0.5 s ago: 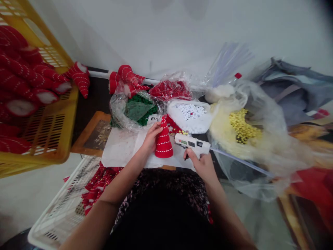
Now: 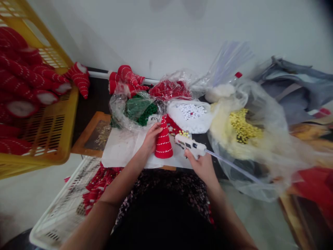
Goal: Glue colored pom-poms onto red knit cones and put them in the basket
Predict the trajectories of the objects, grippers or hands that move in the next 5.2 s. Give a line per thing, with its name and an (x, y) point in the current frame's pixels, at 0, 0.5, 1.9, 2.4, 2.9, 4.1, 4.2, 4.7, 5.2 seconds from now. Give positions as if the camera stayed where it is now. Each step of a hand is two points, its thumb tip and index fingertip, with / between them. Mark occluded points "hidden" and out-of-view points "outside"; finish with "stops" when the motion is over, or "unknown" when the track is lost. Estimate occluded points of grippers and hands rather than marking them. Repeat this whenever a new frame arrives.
white hot glue gun: (193, 146) (188, 141) (188, 139) (193, 151) stops
right hand: (186, 150)/(186, 155) (182, 147)/(180, 149) (181, 144)/(180, 142) (191, 156)/(203, 168) (181, 142)/(182, 141) (164, 136)/(165, 137) (161, 137)/(161, 138) (187, 133)/(185, 135) (182, 139)/(180, 140)

